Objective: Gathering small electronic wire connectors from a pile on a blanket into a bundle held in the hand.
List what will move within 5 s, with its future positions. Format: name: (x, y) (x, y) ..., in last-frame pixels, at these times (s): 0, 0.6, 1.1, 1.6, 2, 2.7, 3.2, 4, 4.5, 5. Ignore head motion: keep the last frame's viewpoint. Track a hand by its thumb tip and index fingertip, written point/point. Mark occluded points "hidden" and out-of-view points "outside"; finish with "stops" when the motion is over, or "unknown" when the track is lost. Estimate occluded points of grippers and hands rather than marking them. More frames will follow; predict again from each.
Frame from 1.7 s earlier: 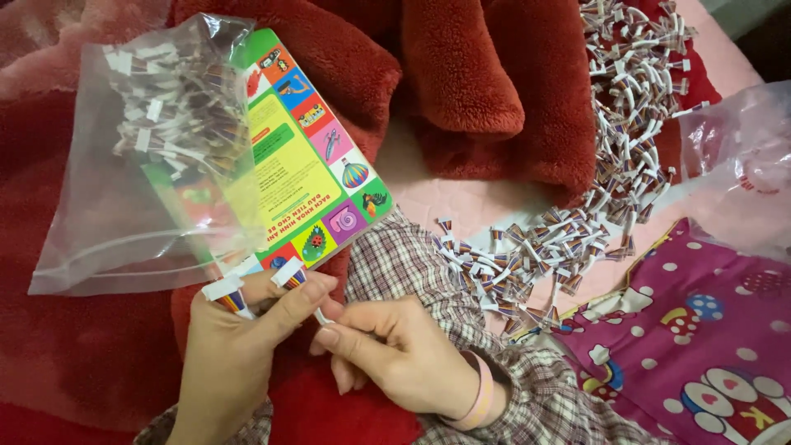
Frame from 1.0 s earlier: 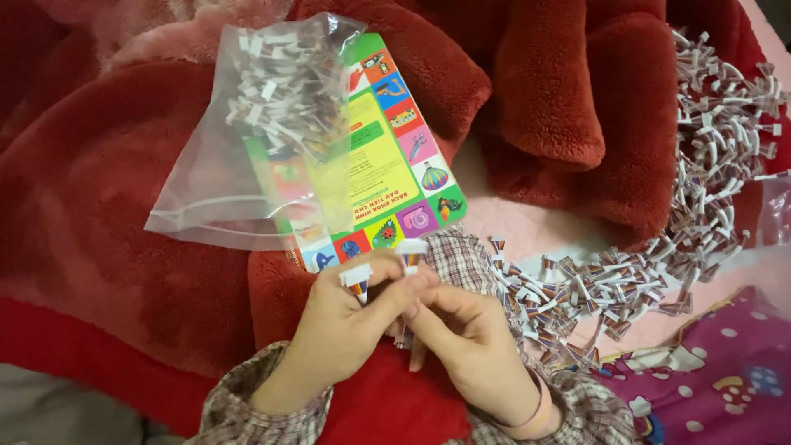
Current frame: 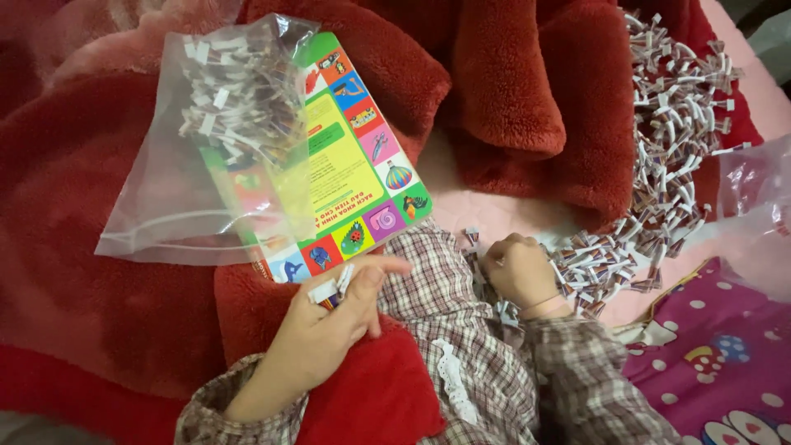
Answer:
bundle of wire connectors: (330, 292) (417, 347) (350, 303) (345, 299) (294, 286) (273, 293) (266, 299) (240, 299) (275, 305) (271, 299)
handful of loose wire connectors: hidden hidden hidden (554, 275) (555, 244) (367, 294) (325, 270) stops
white-tipped wire connector: (480, 266) (452, 271) hidden hidden hidden hidden hidden hidden hidden hidden
left hand: (370, 273)/(404, 273) (418, 324)/(446, 255) (389, 295)/(415, 286) (384, 292)/(408, 284) (330, 267)/(368, 276) (300, 288)/(334, 266) (316, 305)/(348, 283) (279, 281)/(316, 285) (254, 259)/(334, 260) (299, 295)/(342, 266)
right hand: (488, 260)/(487, 258) (445, 272)/(432, 240) (480, 283)/(494, 251) (474, 269)/(475, 265) (531, 230)/(543, 211) (371, 313)/(375, 256) (363, 297)/(358, 246) (397, 281)/(391, 271) (367, 305)/(370, 299) (379, 314)/(383, 304)

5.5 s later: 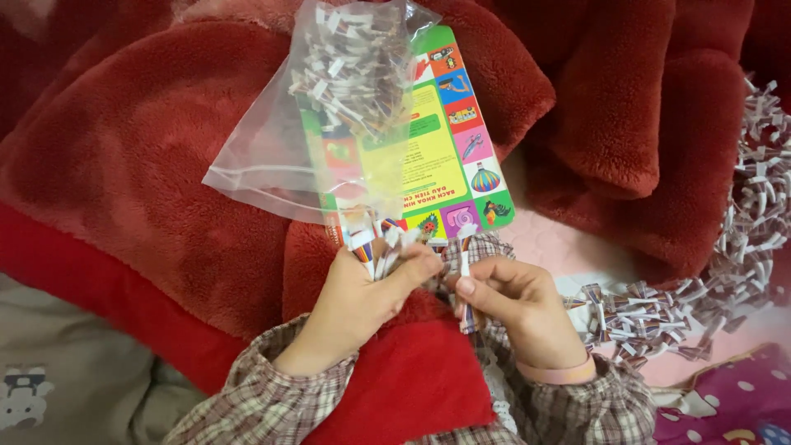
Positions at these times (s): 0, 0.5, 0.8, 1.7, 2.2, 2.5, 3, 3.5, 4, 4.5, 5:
bundle of wire connectors: (377, 252) (384, 256) (379, 255) (374, 267) (360, 292) (347, 302) (333, 293) (393, 268) (397, 270) stops
white-tipped wire connector: (466, 277) (454, 291) (442, 283) (416, 284) (405, 308) (399, 312) hidden hidden hidden hidden hidden
white-tipped wire connector: hidden hidden hidden hidden hidden hidden (455, 270) (460, 287) (462, 265) stops
left hand: (426, 266)/(430, 271) (439, 276)/(439, 263) (431, 269)/(421, 262) (414, 279)/(426, 260) (401, 297)/(410, 283) (394, 290)/(406, 294) (396, 298)/(406, 286) (440, 287)/(459, 276) (441, 284)/(443, 286) (446, 294)/(446, 308) (444, 285)/(449, 293)
right hand: (464, 285)/(455, 289) (463, 279)/(436, 305) (446, 293)/(425, 296) (424, 297)/(412, 282) (411, 319)/(393, 304) (408, 327)/(398, 320) (480, 266)/(478, 247) (497, 259)/(482, 248) (468, 273)/(460, 260) (465, 277)/(457, 272) (464, 280)/(457, 268)

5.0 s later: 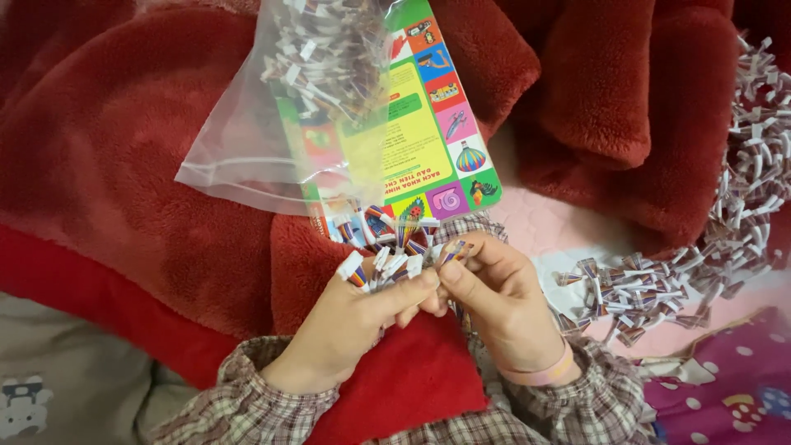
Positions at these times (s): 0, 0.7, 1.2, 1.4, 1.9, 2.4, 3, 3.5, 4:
bundle of wire connectors: (382, 269) (337, 272) (339, 279) (334, 277) (338, 274) (330, 271) (333, 271) (348, 271) (355, 255)
white-tipped wire connector: (445, 260) (411, 278) (409, 272) (402, 290) (399, 287) (409, 275) (395, 288) (392, 285) (395, 262)
left hand: (428, 280)/(434, 288) (385, 271)/(403, 250) (394, 277)/(414, 244) (388, 271)/(408, 240) (381, 261)/(404, 235) (390, 272)/(394, 240) (385, 260)/(399, 275) (390, 259)/(399, 269) (373, 247)/(403, 229)
right hand: (450, 272)/(442, 261) (427, 318)/(442, 311) (420, 289)/(405, 296) (412, 302)/(394, 310) (407, 296)/(388, 308) (416, 299)/(402, 277) (403, 303)/(392, 304) (401, 295)/(388, 299) (395, 287)/(385, 286)

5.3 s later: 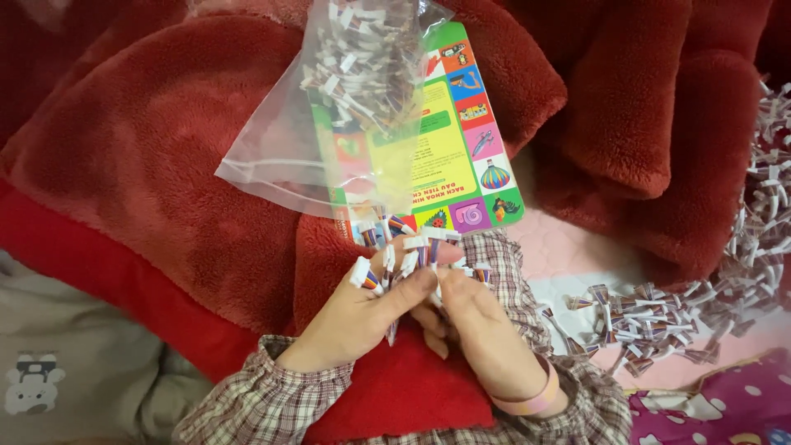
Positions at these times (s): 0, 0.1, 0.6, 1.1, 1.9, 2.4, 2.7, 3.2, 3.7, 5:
bundle of wire connectors: (391, 268) (392, 266) (375, 269) (398, 281) (392, 280) (357, 261) (374, 273) (408, 273) (395, 263) (346, 295)
white-tipped wire connector: hidden hidden (473, 298) (467, 301) (427, 294) hidden hidden hidden hidden hidden
white-tipped wire connector: hidden hidden hidden hidden hidden hidden (448, 285) (465, 305) (452, 307) hidden
left hand: (427, 281)/(448, 250) (427, 281)/(445, 261) (422, 272)/(438, 270) (442, 298)/(447, 264) (425, 279)/(432, 275) (398, 253)/(417, 258) (425, 275)/(440, 272) (449, 286)/(454, 283) (441, 276)/(447, 269) (387, 289)/(393, 310)
right hand: (439, 280)/(424, 312) (423, 304)/(412, 319) (494, 304)/(500, 315) (474, 306)/(446, 306) (429, 313)/(416, 322) (493, 284)/(488, 286) (473, 301)/(476, 293) (472, 300)/(443, 310) (457, 321)/(433, 307) (444, 268)/(435, 243)

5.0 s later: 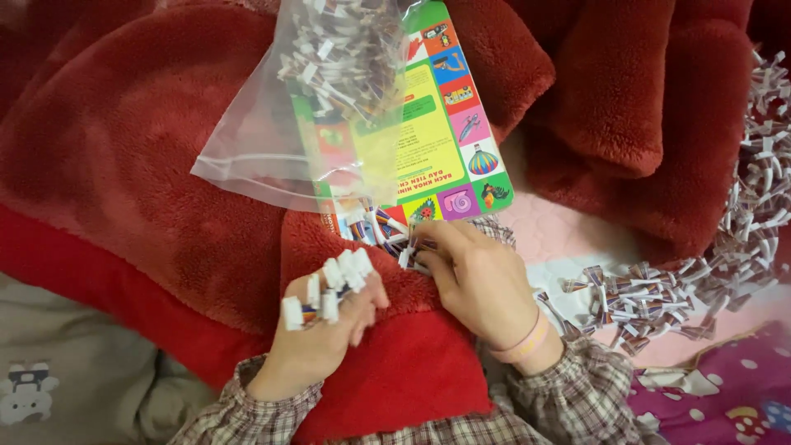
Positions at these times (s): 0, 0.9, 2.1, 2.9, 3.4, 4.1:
bundle of wire connectors: (328, 293) (301, 237) (370, 257) (342, 266) (359, 258) (359, 256)
white-tipped wire connector: (412, 253) (480, 225) (421, 289) hidden hidden hidden
white-tipped wire connector: hidden hidden hidden (464, 274) (435, 296) (429, 278)
left hand: (370, 285)/(377, 306) (348, 234)/(356, 210) (417, 271)/(409, 254) (392, 259)/(411, 278) (416, 277)/(428, 236) (410, 265)/(422, 237)
right hand: (430, 260)/(418, 235) (479, 234)/(459, 249) (432, 299)/(413, 305) (474, 290)/(475, 306) (451, 294)/(431, 333) (440, 283)/(423, 307)

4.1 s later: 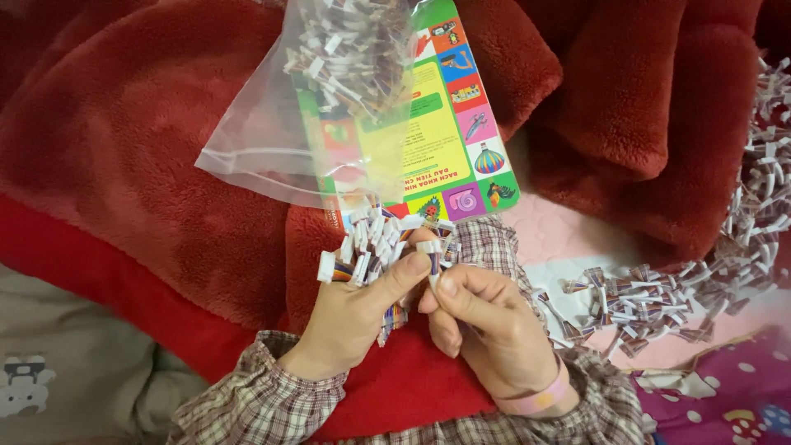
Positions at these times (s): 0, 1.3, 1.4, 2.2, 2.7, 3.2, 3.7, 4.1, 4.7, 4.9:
bundle of wire connectors: (365, 253) (357, 250) (361, 247) (384, 273) (376, 281) (379, 285) (380, 268) (384, 269) (420, 300) (419, 303)
white-tipped wire connector: (435, 277) (423, 266) (408, 269) hidden hidden hidden hidden hidden hidden hidden
white-tipped wire connector: hidden hidden hidden (460, 265) (433, 265) (425, 281) (444, 282) (456, 261) (485, 248) (484, 250)
left hand: (417, 264)/(428, 235) (410, 256)/(421, 239) (394, 242)/(419, 230) (432, 276)/(449, 249) (446, 294)/(431, 272) (417, 277)/(418, 275) (428, 278)/(438, 271) (432, 277)/(435, 286) (461, 307)/(463, 288) (457, 312)/(465, 282)
right hand: (445, 282)/(428, 306) (432, 286)/(422, 241) (468, 270)/(455, 245) (468, 292)/(450, 294) (445, 299)/(448, 278) (442, 290)/(439, 278) (463, 263)/(450, 260) (456, 270)/(448, 261) (479, 253)/(463, 263) (494, 242)/(467, 269)

